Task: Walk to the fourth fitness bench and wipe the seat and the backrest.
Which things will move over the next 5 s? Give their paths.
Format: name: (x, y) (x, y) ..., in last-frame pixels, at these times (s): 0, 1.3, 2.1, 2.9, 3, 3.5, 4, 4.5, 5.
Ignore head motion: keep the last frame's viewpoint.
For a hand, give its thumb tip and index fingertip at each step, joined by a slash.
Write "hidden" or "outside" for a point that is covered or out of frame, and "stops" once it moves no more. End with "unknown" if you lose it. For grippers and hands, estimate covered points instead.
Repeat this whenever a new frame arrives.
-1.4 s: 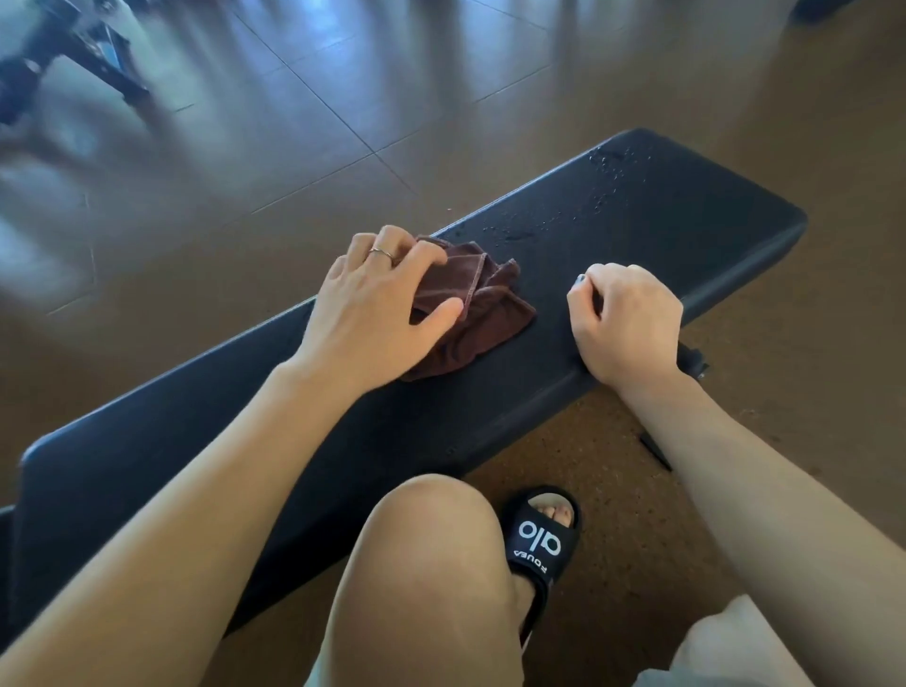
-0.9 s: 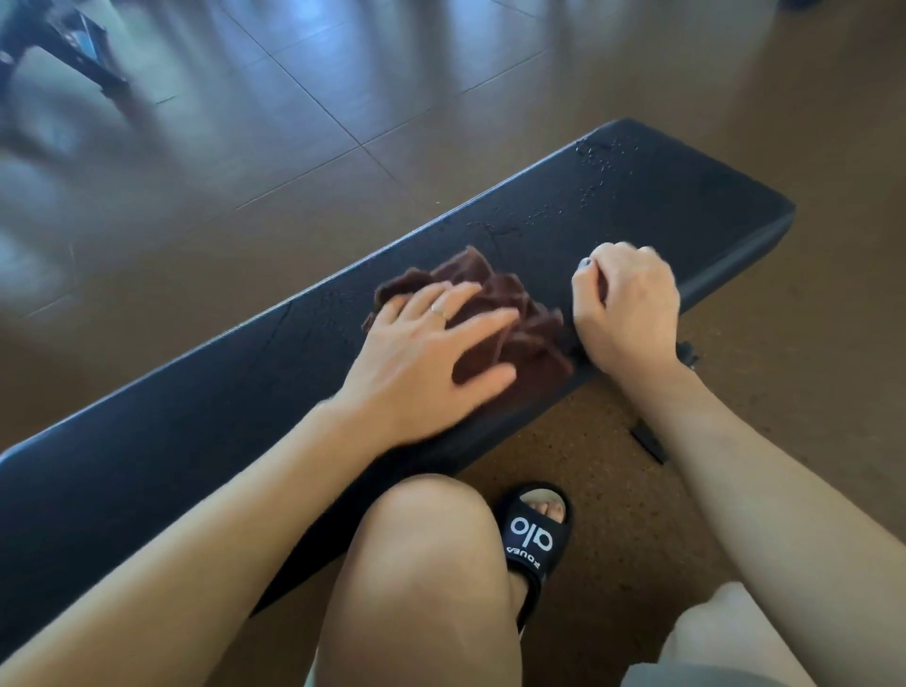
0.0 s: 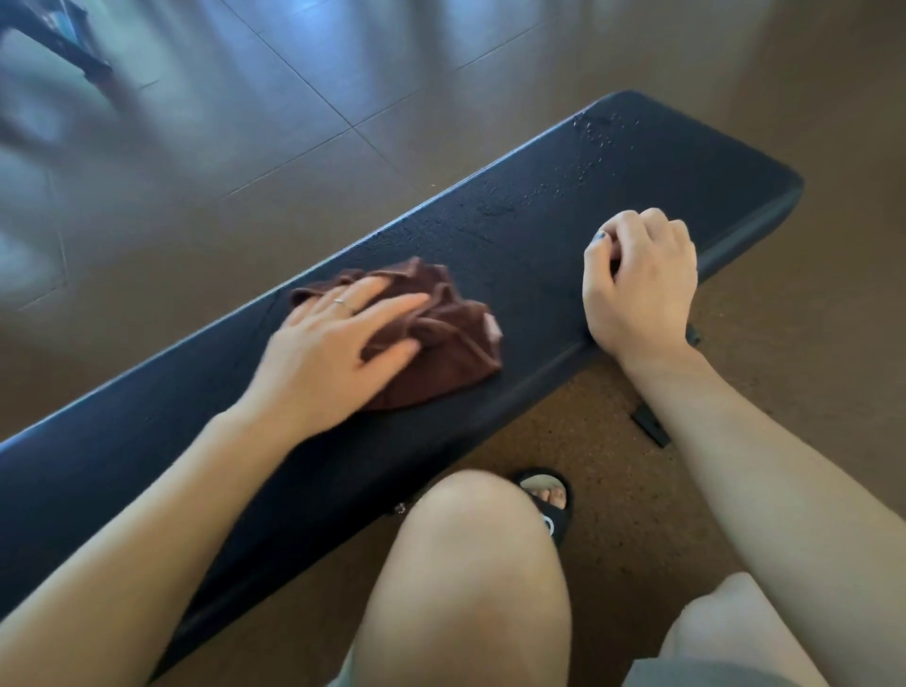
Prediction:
brown cloth: (406, 333) (510, 243) (541, 258) (637, 210) (663, 189) (671, 220) (654, 233) (637, 140) (568, 172)
left hand: (411, 341)/(416, 294) (538, 257)/(534, 215) (580, 280)/(579, 237) (673, 231)/(677, 195) (707, 206)/(707, 169) (713, 262)/(717, 206) (678, 283)/(702, 227) (651, 139)/(651, 111) (587, 169)/(574, 142)
right hand: (609, 234)/(602, 249) (628, 223)/(611, 244) (695, 179)/(717, 158) (780, 162)/(753, 155) (806, 151)/(796, 146) (804, 165)/(760, 167) (813, 170)/(765, 165) (814, 162)/(765, 168) (804, 163)/(777, 165)

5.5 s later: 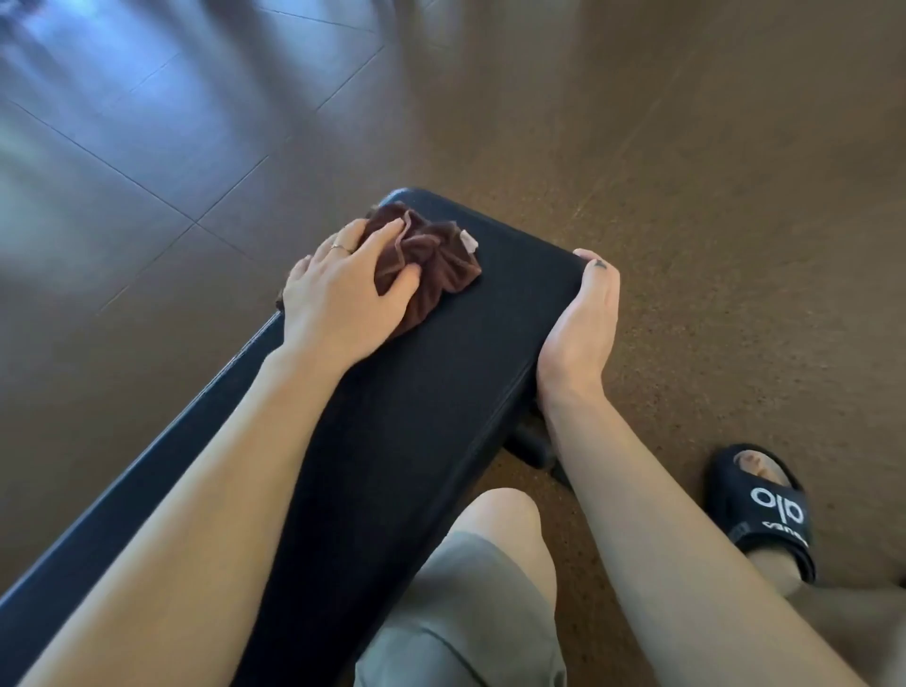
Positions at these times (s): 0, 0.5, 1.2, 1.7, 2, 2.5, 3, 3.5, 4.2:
brown cloth: (401, 266) (489, 283) (515, 268) (350, 285) (302, 387) (336, 438) (511, 307) (725, 304) hidden
left hand: (413, 262)/(397, 220) (519, 323)/(516, 272) (519, 276)/(533, 233) (344, 287)/(335, 254) (333, 411)/(321, 360) (348, 489)/(353, 419) (552, 325)/(550, 275) (757, 266)/(739, 289) unknown
right hand: (594, 266)/(573, 255) (601, 268)/(555, 264) (590, 275)/(559, 276) (593, 278)/(556, 270) (597, 271)/(561, 263) (610, 275)/(585, 261) (650, 321)/(572, 339) (788, 272)/(769, 277) unknown

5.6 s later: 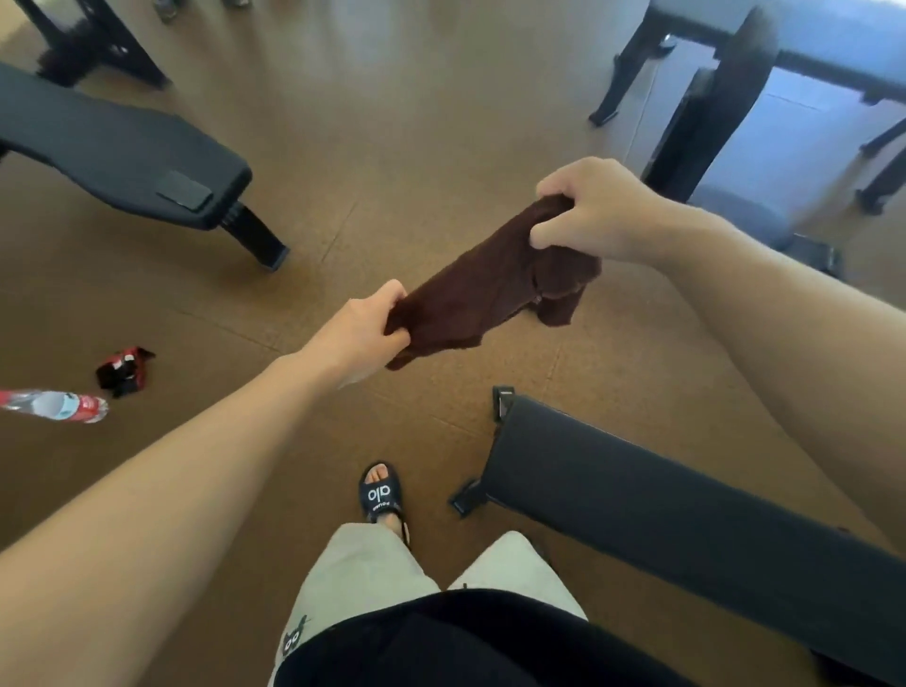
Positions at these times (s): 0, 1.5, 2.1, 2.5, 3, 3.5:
brown cloth: (493, 283) outside outside outside outside outside
left hand: (409, 329)/(409, 319) outside outside outside outside outside
right hand: (533, 230)/(554, 233) outside outside outside outside outside

